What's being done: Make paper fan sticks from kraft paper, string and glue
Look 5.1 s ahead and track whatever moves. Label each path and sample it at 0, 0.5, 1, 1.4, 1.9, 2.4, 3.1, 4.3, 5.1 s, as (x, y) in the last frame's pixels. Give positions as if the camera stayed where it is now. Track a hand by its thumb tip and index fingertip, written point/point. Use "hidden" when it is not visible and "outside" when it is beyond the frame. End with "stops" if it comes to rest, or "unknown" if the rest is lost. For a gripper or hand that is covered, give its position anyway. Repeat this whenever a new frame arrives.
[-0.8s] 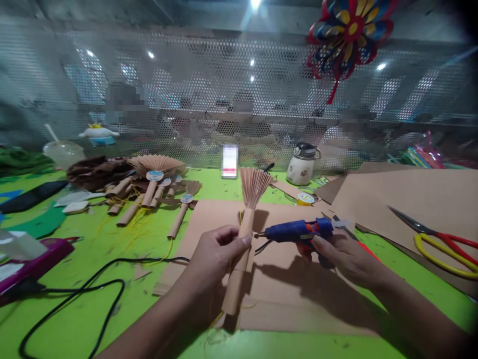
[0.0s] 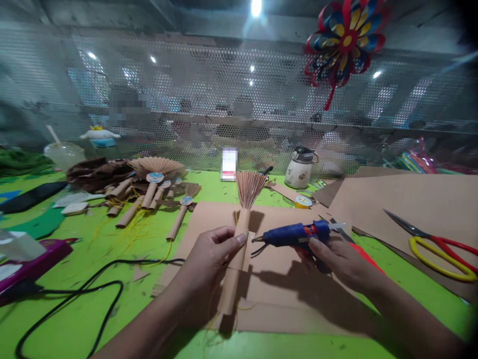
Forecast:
right hand: (306, 240)/(306, 264) (307, 238)/(306, 261) (307, 241)/(304, 264) (303, 238)/(300, 259) (304, 242)/(300, 264) (304, 238)/(300, 261) (303, 234)/(297, 256) (304, 235)/(303, 259) (303, 237)/(298, 259)

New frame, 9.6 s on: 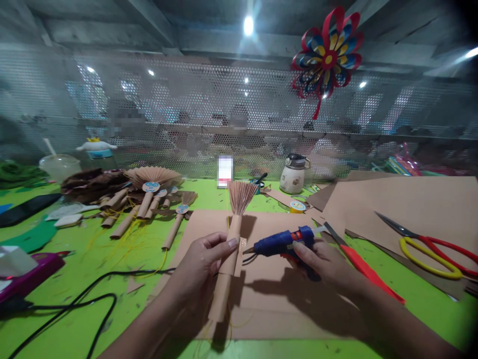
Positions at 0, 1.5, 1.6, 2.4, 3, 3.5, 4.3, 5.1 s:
blue hot glue gun: (285, 242) (284, 246) (284, 246) (283, 246) (282, 254) (283, 253) (284, 249) (284, 249)
right hand: (292, 244)/(292, 268) (290, 249)/(295, 271) (291, 249)/(295, 271) (289, 252)/(292, 271) (289, 259)/(294, 277) (290, 258)/(299, 280) (291, 255)/(300, 274) (291, 255)/(297, 277)

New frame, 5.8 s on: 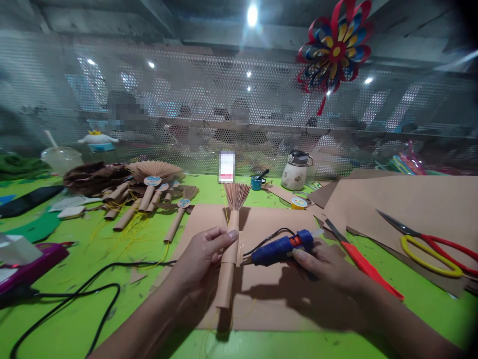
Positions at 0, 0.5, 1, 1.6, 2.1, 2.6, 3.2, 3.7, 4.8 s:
blue hot glue gun: (284, 247) (282, 248) (284, 245) (286, 241) (286, 238) (284, 245) (284, 238) (281, 248) (299, 215)
left hand: (243, 236)/(234, 242) (243, 236)/(235, 242) (243, 234)/(236, 241) (243, 235)/(239, 241) (243, 236)/(239, 241) (242, 237)/(238, 243) (243, 238)/(239, 244) (241, 235)/(234, 241) (235, 232)/(230, 233)
right hand: (292, 253)/(299, 275) (291, 254)/(290, 273) (292, 247)/(286, 265) (292, 242)/(293, 266) (293, 239)/(291, 261) (291, 245)/(288, 267) (292, 241)/(288, 262) (290, 251)/(285, 270) (292, 221)/(293, 216)

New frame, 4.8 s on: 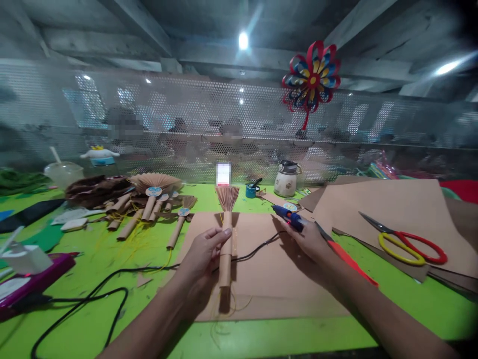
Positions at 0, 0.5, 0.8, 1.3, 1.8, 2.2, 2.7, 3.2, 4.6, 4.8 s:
pleated kraft paper fan stick: (226, 235) (224, 235) (225, 235) (228, 208) (230, 210) (227, 208) (233, 208) (220, 204) (223, 203) (225, 202)
blue hot glue gun: (289, 217) (258, 219) (255, 226) stops
left hand: (234, 233)/(230, 234) (233, 234)/(228, 237) (234, 233)/(232, 234) (240, 216)/(236, 216) (240, 220)/(237, 216) (241, 225)/(244, 218) (244, 226)/(246, 221) (234, 221)/(234, 216) (233, 222)/(234, 210) (236, 222)/(235, 211)
right hand: (284, 223)/(285, 219) (258, 230)/(265, 228) (260, 227)/(262, 228) (234, 250)/(236, 248) (240, 234)/(238, 243) (247, 237)/(241, 247) (253, 238)/(248, 254) (247, 254)/(243, 253) (236, 264)/(238, 271) (235, 264)/(235, 270)

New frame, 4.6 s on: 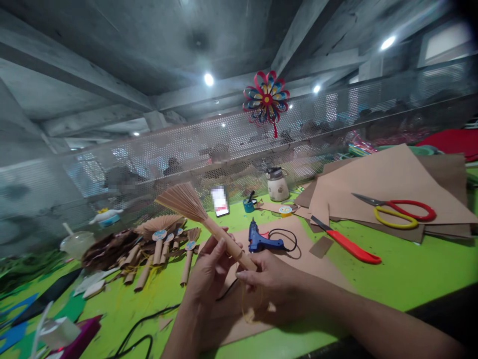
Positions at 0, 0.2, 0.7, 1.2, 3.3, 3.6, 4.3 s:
pleated kraft paper fan stick: (214, 228) (215, 227) (215, 228) (217, 228) (219, 230) (225, 230) (233, 224)
left hand: (225, 242)/(225, 232) (227, 242)/(226, 232) (227, 241)/(227, 232) (229, 244)/(232, 240) (231, 242)/(230, 236) (235, 243)/(233, 235) (239, 243)/(243, 237)
right hand: (237, 279)/(242, 286) (235, 279)/(239, 285) (235, 279)/(240, 285) (238, 286)/(241, 288) (239, 275)/(245, 282) (239, 272)/(245, 284) (244, 258)/(247, 264)

